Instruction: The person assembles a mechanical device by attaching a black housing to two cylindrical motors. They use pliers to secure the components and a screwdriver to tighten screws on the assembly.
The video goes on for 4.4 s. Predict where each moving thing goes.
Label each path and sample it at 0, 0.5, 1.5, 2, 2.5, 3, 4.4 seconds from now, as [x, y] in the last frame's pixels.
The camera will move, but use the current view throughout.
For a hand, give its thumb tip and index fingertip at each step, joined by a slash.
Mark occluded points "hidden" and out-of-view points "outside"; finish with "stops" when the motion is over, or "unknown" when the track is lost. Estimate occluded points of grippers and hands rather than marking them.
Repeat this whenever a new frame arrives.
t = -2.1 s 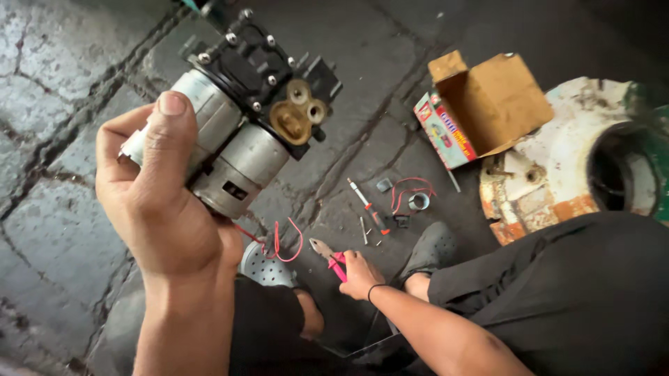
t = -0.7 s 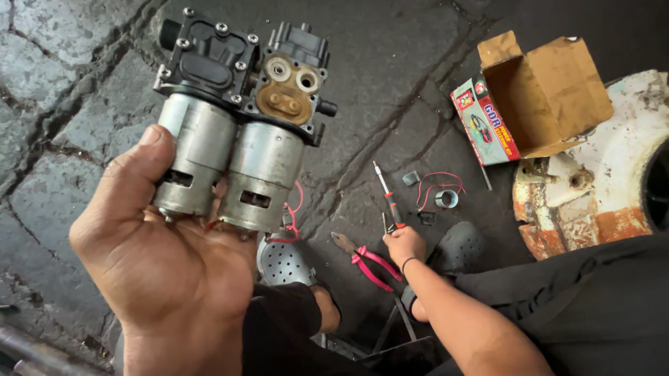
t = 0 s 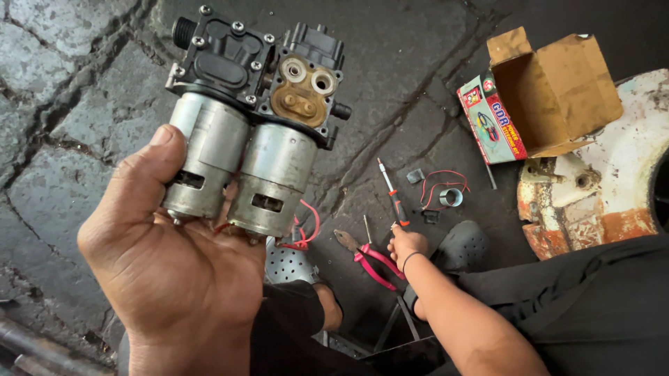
twin-motor pump assembly with black housing: [249, 127] [255, 129] [258, 143] [266, 131] [271, 125] [273, 134] [462, 239]
long steel bolt: [367, 229] [367, 229] [366, 234] hidden hidden hidden outside
left hand: [151, 141]/[188, 122] [158, 138]/[192, 122] [164, 144]/[198, 130] [174, 135]/[210, 118] [180, 132]/[223, 113] [173, 144]/[227, 126] [448, 235]/[451, 214]
right hand: [393, 224]/[393, 235] [382, 237]/[386, 236] [370, 229]/[367, 222] [369, 228]/[371, 227] [370, 217]/[371, 219] [366, 226]/[366, 224] outside

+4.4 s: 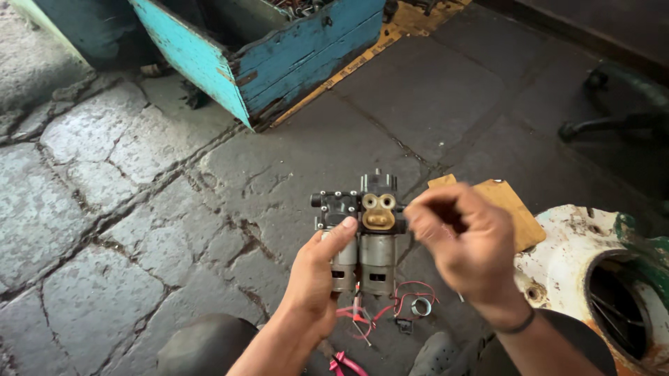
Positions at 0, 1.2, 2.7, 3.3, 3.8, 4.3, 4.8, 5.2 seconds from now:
twin-motor pump assembly with black housing: [361, 235] [347, 237] [326, 225] stops
small steel screw: [405, 211] [385, 234] [363, 227] stops
left hand: [349, 225]/[360, 229] [329, 237]/[353, 234] [313, 229]/[309, 223] stops
right hand: [413, 212]/[416, 208] [391, 246]/[392, 239] [375, 243]/[372, 233] stops

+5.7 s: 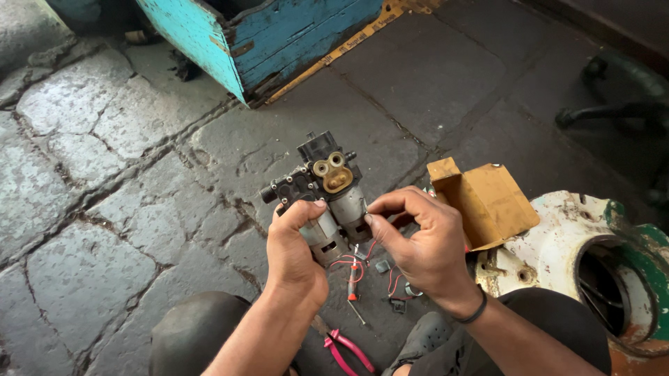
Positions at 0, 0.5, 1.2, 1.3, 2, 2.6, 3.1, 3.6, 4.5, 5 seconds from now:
small steel screw: [365, 207] [366, 206] [373, 198] [372, 196] [377, 195] [372, 195] stops
left hand: [315, 206]/[308, 195] [317, 205]/[310, 197] [306, 204]/[325, 205] [305, 204]/[330, 204] [310, 205]/[334, 204] [315, 206]/[331, 207] [311, 206]/[323, 209] [316, 205]/[328, 208] [318, 206]/[333, 207] [316, 206]/[335, 211]
right hand: [371, 219]/[372, 209] [374, 218]/[372, 207] [382, 210]/[383, 201] [382, 210]/[383, 200] [384, 212]/[386, 205] [381, 204]/[376, 204] [384, 201]/[374, 200] [376, 202]/[371, 206] stops

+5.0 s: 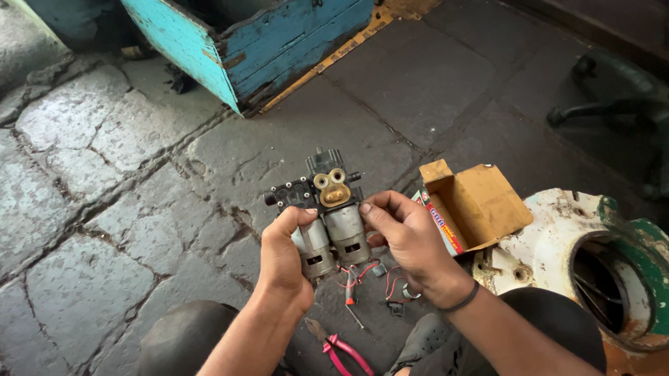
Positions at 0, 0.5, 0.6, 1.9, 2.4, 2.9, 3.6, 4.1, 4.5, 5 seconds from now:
twin-motor pump assembly with black housing: [325, 214] [325, 215] [327, 215] hidden hidden [335, 227] [318, 237] [333, 233] [312, 224] [260, 210]
small steel screw: [362, 198] [362, 198] [362, 199] hidden hidden hidden hidden [369, 223] [353, 212] hidden

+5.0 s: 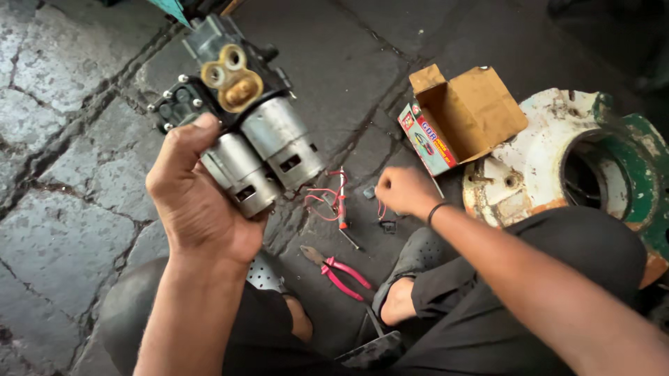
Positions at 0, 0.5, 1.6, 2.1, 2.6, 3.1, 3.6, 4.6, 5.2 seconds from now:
twin-motor pump assembly with black housing: [236, 125] [191, 119] [214, 138] [231, 149] [238, 146] stops
red and black screwdriver: [342, 198] [339, 197] [375, 146] [357, 175] stops
small steel screw: hidden hidden hidden [266, 109] [278, 118] [279, 120] [276, 122] [278, 116] [280, 114]
left hand: [202, 119]/[228, 103] [131, 103]/[179, 93] [177, 116]/[222, 117] [198, 125]/[239, 122] [207, 125]/[249, 120] [203, 127]/[243, 123] [203, 128]/[245, 124] [210, 126]/[249, 121] [211, 127]/[243, 121]
right hand: [379, 190]/[383, 191] [339, 243]/[336, 223] [374, 183]/[368, 165] [360, 197]/[364, 176] [364, 198]/[371, 175] [360, 199]/[371, 177] [358, 200]/[368, 178] [364, 197]/[366, 191] [358, 196]/[361, 192]

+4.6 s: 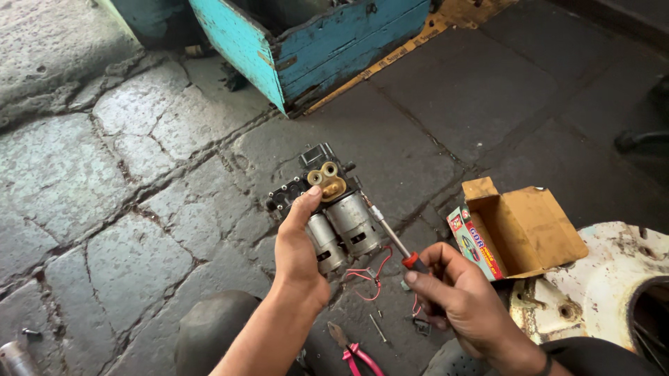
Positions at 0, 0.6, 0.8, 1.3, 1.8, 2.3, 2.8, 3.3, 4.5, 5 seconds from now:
left hand: [313, 190]/[338, 191] [314, 190]/[333, 190] [313, 190]/[333, 189] [315, 193]/[334, 193] [312, 191]/[330, 189] [316, 194]/[328, 186] [323, 197]/[328, 189] [319, 197]/[325, 190] [323, 203]/[330, 193] [321, 204]/[332, 195]
right hand: [414, 275]/[416, 270] [408, 273]/[411, 271] [416, 261]/[402, 273] [412, 261]/[402, 267] [412, 263]/[415, 264] [428, 247]/[412, 274] [418, 255]/[404, 264] [412, 264]/[415, 259] [432, 266]/[418, 281] [419, 260]/[414, 260]

